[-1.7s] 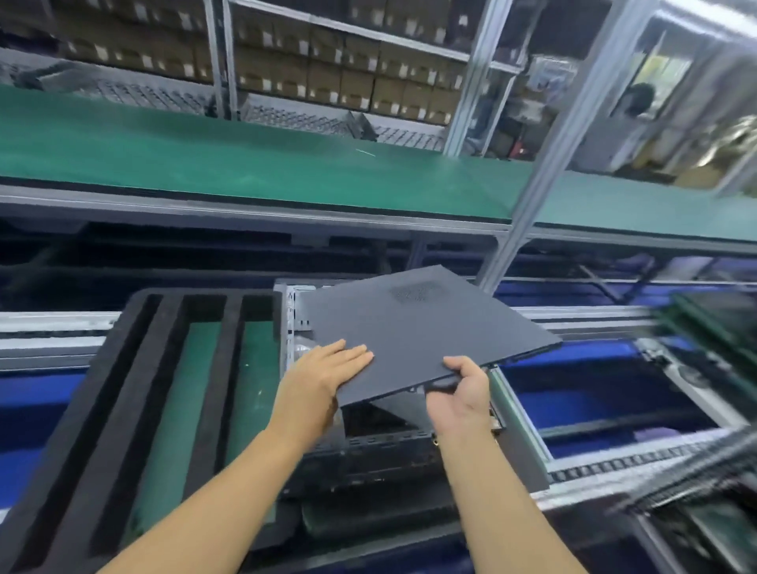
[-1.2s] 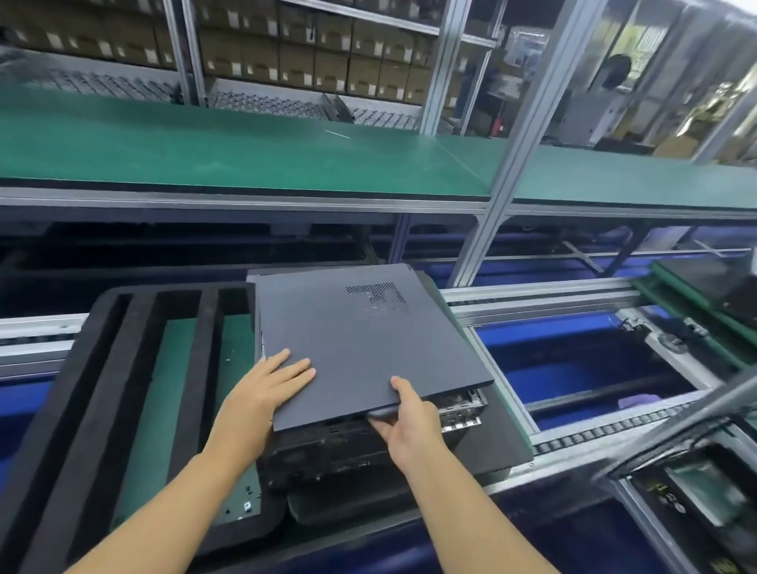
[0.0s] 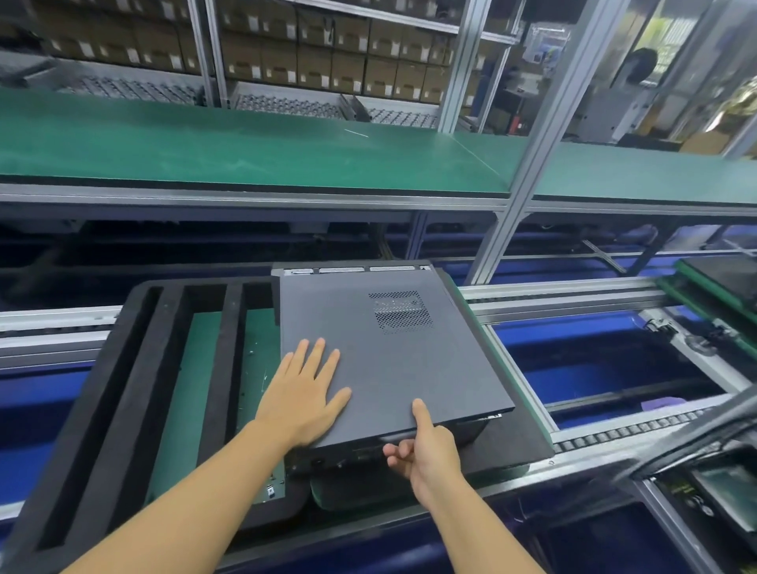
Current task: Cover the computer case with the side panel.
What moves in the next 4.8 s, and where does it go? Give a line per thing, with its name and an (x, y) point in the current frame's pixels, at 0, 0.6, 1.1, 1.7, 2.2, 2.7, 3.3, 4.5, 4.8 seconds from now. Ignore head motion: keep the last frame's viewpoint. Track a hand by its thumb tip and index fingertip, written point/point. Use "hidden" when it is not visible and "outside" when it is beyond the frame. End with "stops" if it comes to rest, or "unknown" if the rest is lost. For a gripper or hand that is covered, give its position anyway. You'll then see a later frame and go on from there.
gray computer side panel: (381, 347) (388, 340) (389, 342) (388, 345) (379, 342) (380, 347) (378, 340) (374, 332) (376, 333)
left hand: (347, 384)/(335, 343) (353, 432)/(373, 370) (361, 430)/(388, 385) (323, 428)/(372, 387) (323, 432)/(368, 388) (319, 432)/(368, 392) (360, 429)/(367, 380) (353, 424)/(347, 360) (356, 423)/(337, 361)
right hand: (414, 405)/(400, 427) (413, 401)/(402, 416) (420, 400)/(403, 414) (412, 398)/(422, 401) (405, 398)/(416, 390) (414, 400)/(407, 419) (411, 392)/(401, 420) (468, 386)/(459, 362) (472, 398)/(478, 364)

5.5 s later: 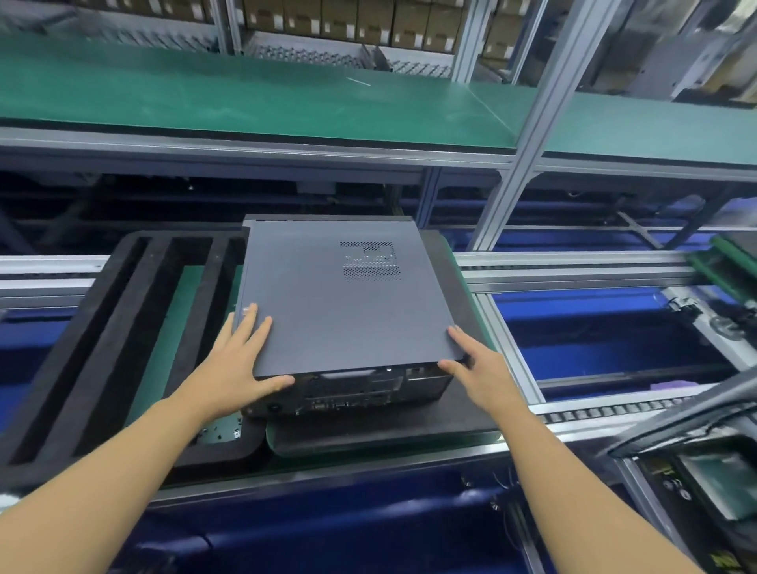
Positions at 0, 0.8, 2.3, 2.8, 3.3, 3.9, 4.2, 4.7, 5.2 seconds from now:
left hand: (291, 377)/(266, 313) (279, 378)/(244, 310) (277, 375)/(237, 315) (270, 385)/(280, 335) (275, 368)/(281, 322) (286, 368)/(282, 323) (288, 370)/(283, 327) (286, 373)/(283, 328) (292, 372)/(278, 352)

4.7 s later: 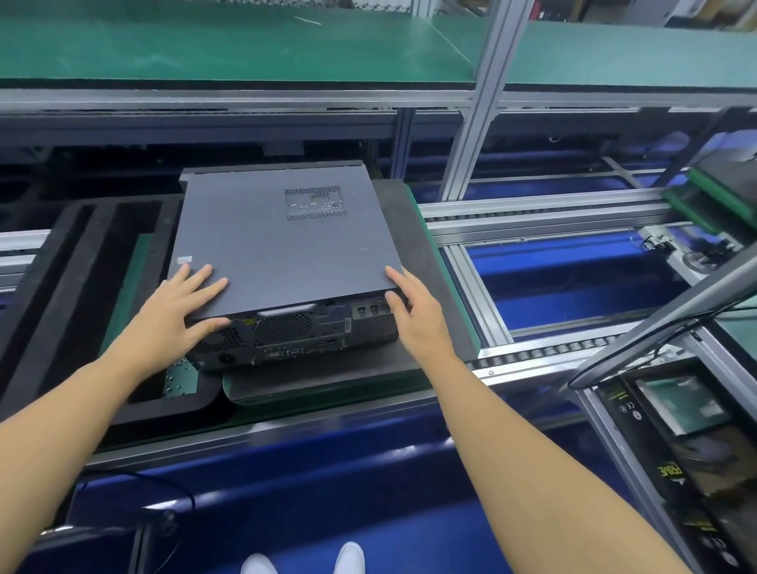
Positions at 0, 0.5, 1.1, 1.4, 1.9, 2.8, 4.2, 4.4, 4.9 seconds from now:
gray computer side panel: (284, 234) (284, 241) (282, 237) (282, 237) (284, 249) (287, 254) (291, 256) (288, 248) (298, 237)
left hand: (224, 322)/(220, 278) (222, 318)/(216, 302) (223, 314)/(224, 284) (238, 280)/(225, 249) (242, 228)/(222, 206) (274, 187)/(248, 166) (279, 179)/(281, 165) (277, 191)/(269, 173) (185, 256)/(184, 235)
right hand: (392, 295)/(388, 270) (384, 302)/(385, 282) (383, 293)/(386, 271) (351, 262)/(370, 241) (333, 215)/(359, 195) (241, 290)/(259, 244) (235, 319)/(253, 256) (234, 305)/(251, 255) (230, 271)/(207, 282)

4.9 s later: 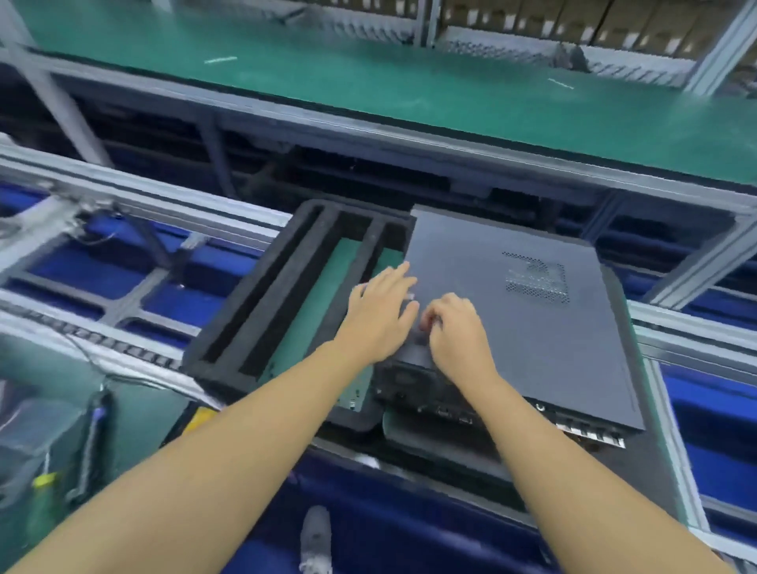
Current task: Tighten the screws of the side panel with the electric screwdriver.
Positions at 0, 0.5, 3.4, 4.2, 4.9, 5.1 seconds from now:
black electric screwdriver: (92, 444) (92, 444) (349, 361) (343, 339) stops
left hand: (413, 301)/(414, 278) (193, 356)/(205, 373) (368, 323)/(371, 323) (344, 282)/(350, 283) (332, 275)/(337, 277) (332, 274)/(335, 278)
right hand: (443, 328)/(422, 332) (271, 335)/(251, 336) (319, 356)/(349, 329) (313, 341)/(340, 310) stops

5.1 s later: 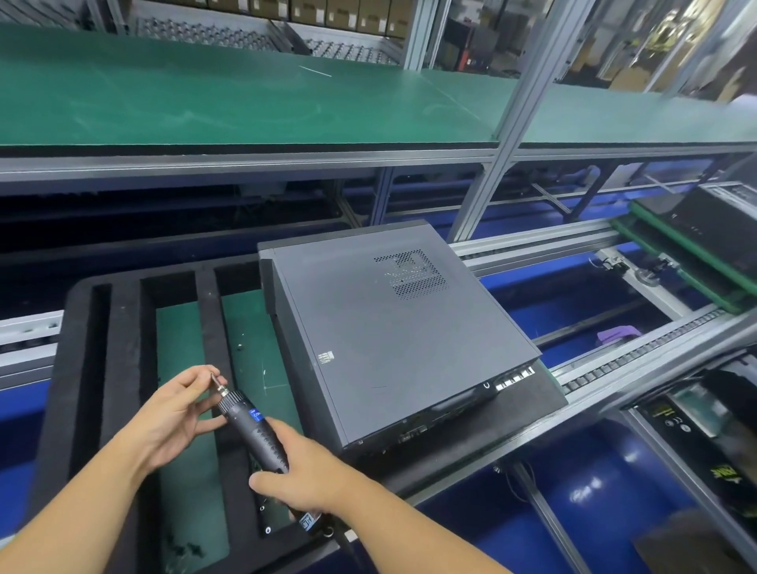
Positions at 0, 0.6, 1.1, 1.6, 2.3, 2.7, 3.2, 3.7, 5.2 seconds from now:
black electric screwdriver: (260, 439) (270, 445) (276, 428) (528, 464) (598, 469) (587, 453) (582, 452) (580, 450) (509, 461)
small silver screw: (212, 373) (223, 381) (237, 336) (502, 351) (565, 381) (556, 373) (553, 373) (550, 372) hidden
left hand: (210, 373)/(217, 376) (223, 376)/(224, 385) (232, 325)/(248, 335) (493, 354)/(490, 356) (517, 366)/(524, 332) (521, 364)/(534, 338) (526, 364)/(533, 337) (526, 364)/(535, 337) (397, 349)/(415, 336)
right hand: (252, 478)/(254, 418) (267, 479)/(274, 414) (249, 476)/(273, 388) (511, 495)/(519, 415) (591, 488)/(588, 422) (579, 471)/(577, 409) (570, 473)/(577, 408) (566, 468)/(580, 404) (506, 508)/(492, 442)

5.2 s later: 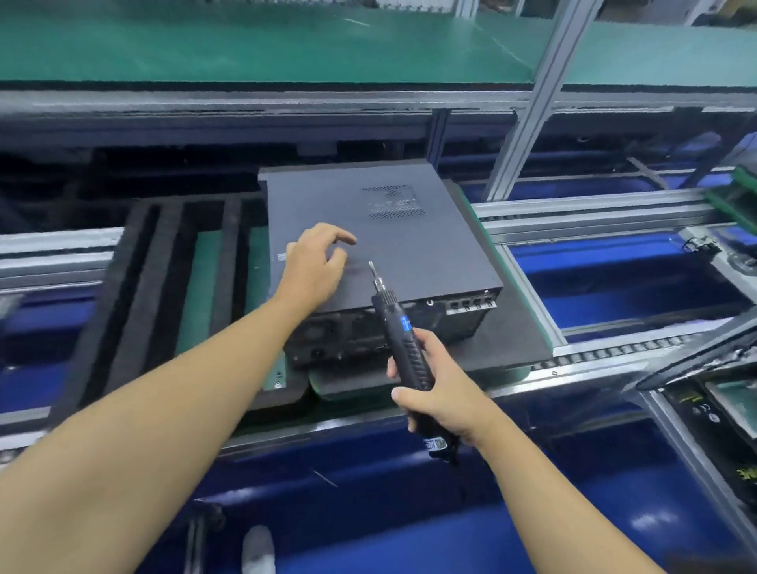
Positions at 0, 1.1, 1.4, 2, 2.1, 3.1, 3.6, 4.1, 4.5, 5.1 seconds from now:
black electric screwdriver: (408, 355) (235, 299) (242, 306) (233, 345) (240, 350) (286, 371) (322, 386) (379, 412) (373, 419) (368, 405)
small silver screw: hidden hidden hidden (204, 273) (207, 277) (247, 288) (286, 297) (349, 318) (342, 323) (340, 317)
left hand: (333, 251)/(353, 243) (262, 366)/(266, 354) (263, 341)/(264, 342) (196, 268)/(209, 265) (200, 274)/(213, 271) (244, 291)/(258, 284) (286, 297)/(298, 301) (330, 329)/(347, 275) (337, 318)/(347, 273) (339, 315)/(347, 272)
right hand: (393, 393)/(396, 337) (225, 312)/(229, 280) (229, 317)/(237, 286) (219, 382)/(223, 305) (226, 386)/(231, 310) (270, 408)/(273, 325) (306, 425)/(313, 340) (361, 450)/(373, 368) (352, 453)/(367, 371) (348, 437)/(360, 361)

